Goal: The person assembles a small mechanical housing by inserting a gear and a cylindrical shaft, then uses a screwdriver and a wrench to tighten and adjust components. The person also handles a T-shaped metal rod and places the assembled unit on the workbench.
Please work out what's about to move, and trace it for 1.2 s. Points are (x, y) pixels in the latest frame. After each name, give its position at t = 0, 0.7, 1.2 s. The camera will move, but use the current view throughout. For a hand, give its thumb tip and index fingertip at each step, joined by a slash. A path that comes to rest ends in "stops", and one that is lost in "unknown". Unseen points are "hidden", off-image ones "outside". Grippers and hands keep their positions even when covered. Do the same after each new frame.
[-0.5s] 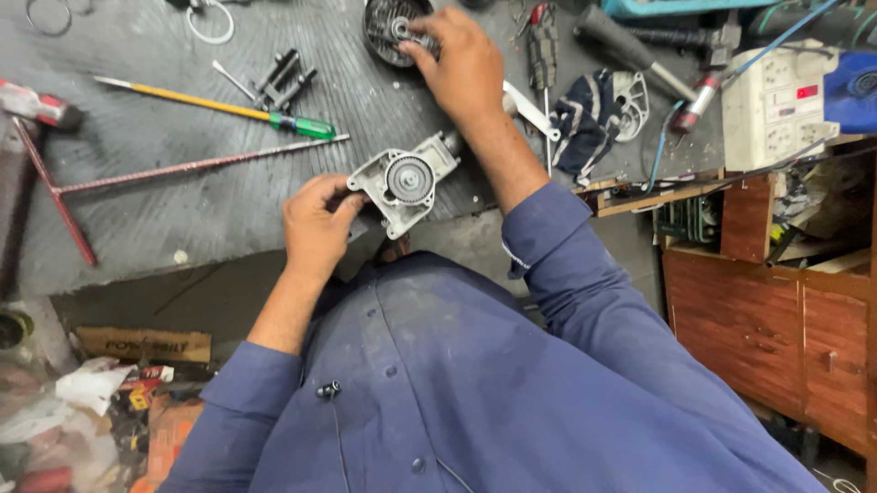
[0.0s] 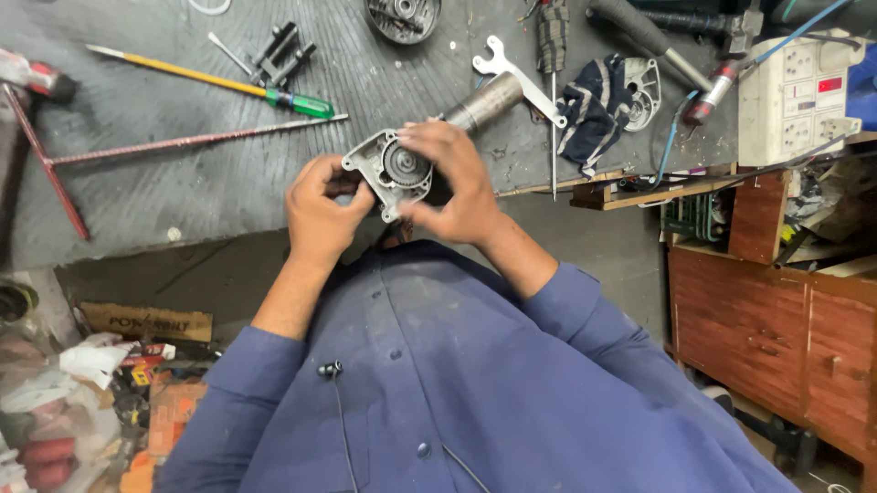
red T-shaped metal rod wrench: (170, 144) (170, 144) (160, 207)
left hand: (366, 180)/(357, 167) (259, 167)/(250, 143) (143, 222)/(132, 222)
right hand: (400, 203)/(409, 140) (402, 214)/(397, 169) (402, 228)/(403, 219)

